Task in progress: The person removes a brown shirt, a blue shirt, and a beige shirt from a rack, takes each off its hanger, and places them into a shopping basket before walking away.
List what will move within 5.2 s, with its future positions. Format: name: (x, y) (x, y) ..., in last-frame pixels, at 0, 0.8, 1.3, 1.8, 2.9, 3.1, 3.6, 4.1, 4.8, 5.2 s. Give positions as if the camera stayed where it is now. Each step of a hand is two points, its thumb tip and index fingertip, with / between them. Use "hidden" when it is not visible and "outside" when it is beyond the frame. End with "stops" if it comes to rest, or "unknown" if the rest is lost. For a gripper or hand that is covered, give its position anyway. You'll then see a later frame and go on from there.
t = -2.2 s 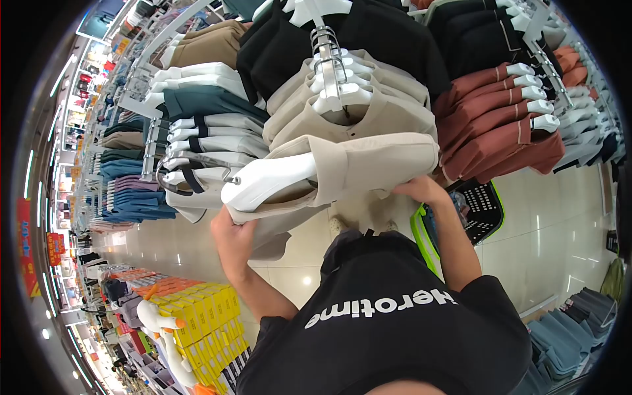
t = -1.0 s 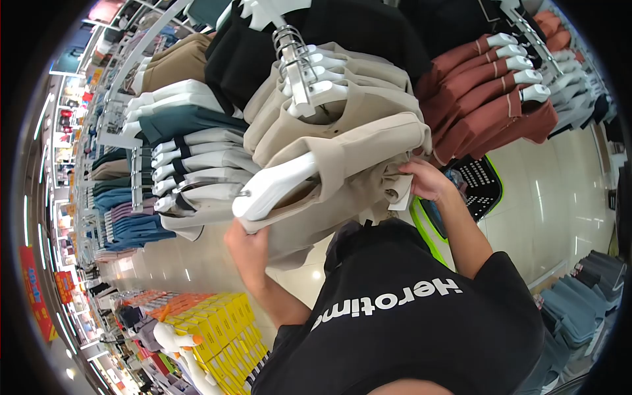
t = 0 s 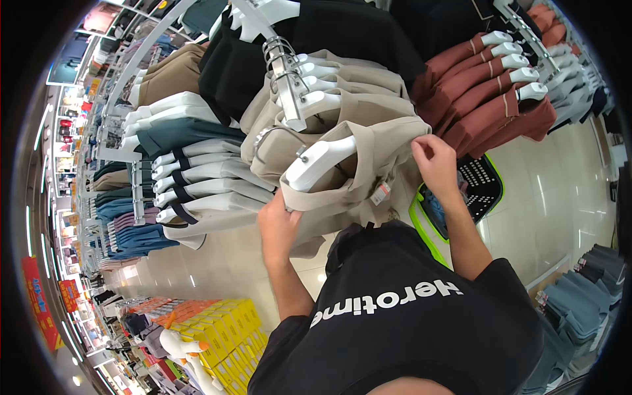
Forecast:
beige polo shirt: (360, 170) (376, 167) (385, 174) (385, 179) (361, 184) (391, 176) (405, 173) (404, 173) (382, 166) (367, 178)
white plastic hanger: (314, 165) (352, 165) (377, 161) (388, 171) (306, 213) (323, 194) (333, 168) (322, 169) hidden hidden
left hand: (304, 201)/(293, 189) (331, 200)/(320, 191) (353, 196)/(341, 187) (354, 198)/(350, 185) (418, 214)/(420, 205) (368, 202)/(366, 199) (379, 189)/(377, 184) (363, 206)/(357, 186) (319, 194)/(316, 177) (298, 190)/(297, 184)
right hand: (414, 147)/(414, 143) (378, 186)/(380, 181) (400, 160)/(394, 161) (395, 180)/(394, 159) (377, 197)/(375, 168) (395, 191)/(396, 155) (405, 171)/(411, 139) (423, 178)/(432, 144) (430, 168)/(430, 145) (430, 169)/(425, 158)

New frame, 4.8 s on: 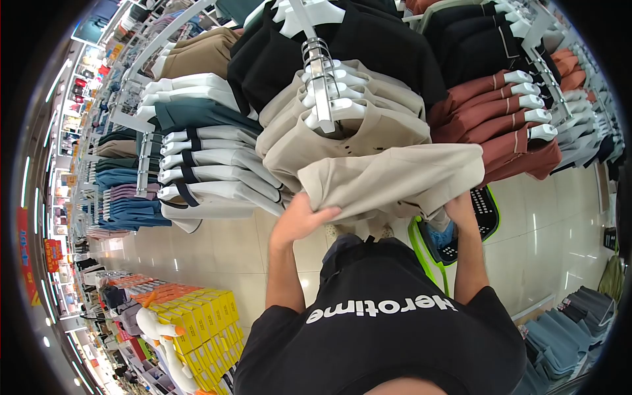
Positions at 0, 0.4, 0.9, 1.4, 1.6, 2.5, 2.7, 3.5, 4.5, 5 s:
beige polo shirt: (395, 181) (379, 189) (381, 192) (388, 203) (361, 202) (380, 193) (397, 182) (402, 190) (409, 195) (398, 200)
white plastic hanger: hidden hidden hidden hidden hidden (333, 204) (343, 200) (318, 223) (339, 216) (329, 228)
left hand: (333, 197)/(332, 180) (311, 190)/(310, 183) (316, 175)/(315, 166) (463, 233)/(467, 214) (440, 231)/(446, 210) (430, 190)/(430, 183) (414, 207)/(414, 198) (353, 211)/(345, 203) (364, 207)/(360, 195) (366, 207)/(357, 203)
right hand: (437, 189)/(441, 168) (437, 191)/(435, 180) (433, 199)/(430, 187) (392, 215)/(387, 204) (392, 216)/(387, 203) (381, 201)/(379, 180) (395, 194)/(395, 170) (394, 195)/(393, 168) (414, 194)/(411, 188) (391, 198)/(389, 188)

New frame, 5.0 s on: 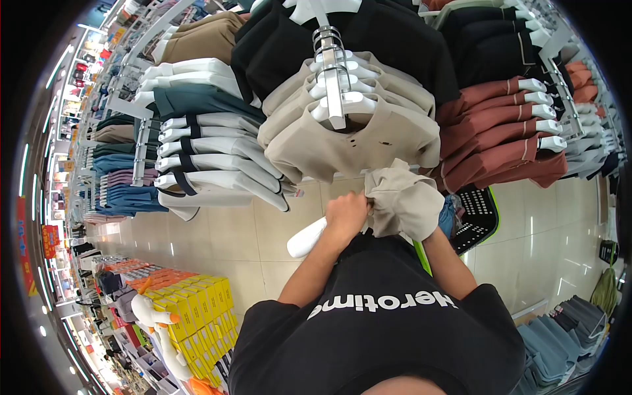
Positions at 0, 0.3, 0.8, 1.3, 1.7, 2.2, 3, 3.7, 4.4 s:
beige polo shirt: (403, 199) (397, 199) (392, 199) (415, 183) (428, 180) (438, 187) (407, 203) (397, 191) (386, 196)
white plastic hanger: (331, 223) (326, 223) (326, 225) (360, 208) (372, 204) (331, 163) (341, 137) (350, 133) (350, 133)
left hand: (370, 205)/(361, 200) (364, 200)/(356, 195) (360, 205)/(354, 201) (366, 212)/(361, 200) (370, 211)/(364, 203) (320, 178)/(315, 159) (317, 151)/(304, 130) (368, 183)/(367, 180) (364, 199)/(355, 185)
right hand: (396, 197)/(394, 187) (385, 197)/(385, 190) (384, 196)/(382, 177) (430, 156)/(409, 152) (445, 159)/(430, 152) (464, 169)/(450, 167) (413, 185)/(411, 182) (397, 190)/(392, 179) (390, 203)/(400, 205)

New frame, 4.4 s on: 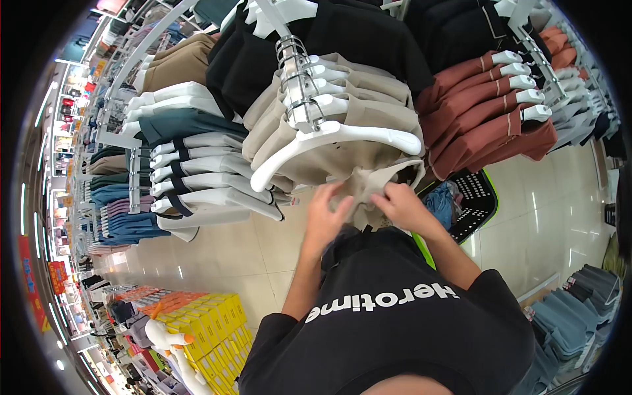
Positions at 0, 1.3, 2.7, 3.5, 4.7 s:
beige polo shirt: (370, 193) (353, 202) (352, 181) (352, 173) (395, 181)
left hand: (348, 198)/(338, 185) (320, 221)/(315, 212) (292, 184)/(295, 174) (285, 173)/(283, 164) (401, 198)/(395, 168)
right hand: (375, 198)/(386, 199) (386, 205)/(383, 206) (421, 147)/(414, 144) (408, 149)/(408, 142) (442, 171)/(425, 174)

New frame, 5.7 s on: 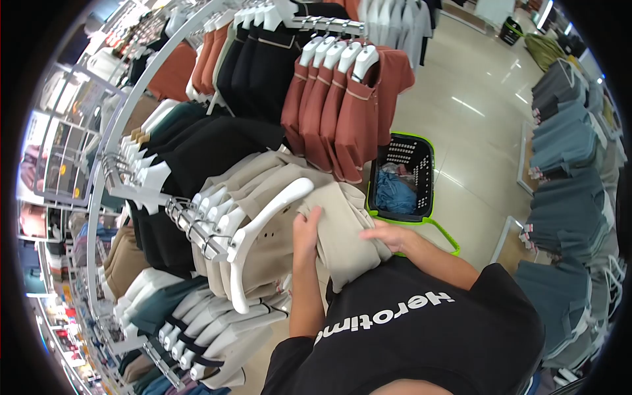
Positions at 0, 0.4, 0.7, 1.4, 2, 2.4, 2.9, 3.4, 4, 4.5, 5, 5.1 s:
beige polo shirt: (344, 232) (375, 229) (373, 242) (411, 173) (419, 168) stops
black shopping basket with green handle: (401, 178) (401, 178) (401, 178) (420, 159) (426, 149) (438, 149) (449, 115) (456, 84) (471, 61) (472, 48) (467, 31) (467, 28)
left hand: (318, 208)/(319, 204) (364, 240)/(366, 234) (382, 230)/(384, 228) (378, 242)/(369, 240) (379, 224)/(380, 230) (375, 189)/(373, 194) (392, 160)/(392, 165) (415, 124)/(414, 128) (435, 94)/(436, 96) (443, 71)/(441, 76) (445, 53)/(443, 56) (449, 49)/(447, 51)
right hand: (363, 225)/(347, 223) (380, 222)/(390, 203) (386, 254)/(392, 223) (426, 183)/(432, 176) (450, 235)/(452, 221) (438, 232)/(442, 222) (462, 198)/(459, 196) (479, 151)/(481, 153) (496, 111)/(497, 114) (496, 92)/(498, 97) (491, 67)/(495, 72) (490, 61)/(495, 67)

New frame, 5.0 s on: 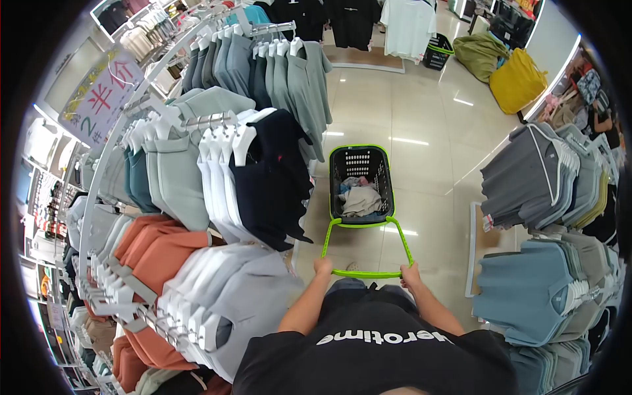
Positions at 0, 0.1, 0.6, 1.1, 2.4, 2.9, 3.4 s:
black shopping basket with green handle: (360, 186) (361, 173) (360, 127) (358, 87) (314, 51) (292, 52) (257, 63)
left hand: (325, 258)/(324, 260) (330, 246)/(329, 248) (337, 196)/(334, 193) (373, 136)/(367, 141) (360, 58)/(354, 67) (340, 49)/(337, 58) (304, 53)/(302, 63)
right hand: (401, 268)/(411, 262) (402, 253)/(414, 249) (407, 187)/(417, 185) (412, 120)/(418, 119) (368, 51)/(374, 50) (340, 44)/(341, 42) (304, 47)/(306, 44)

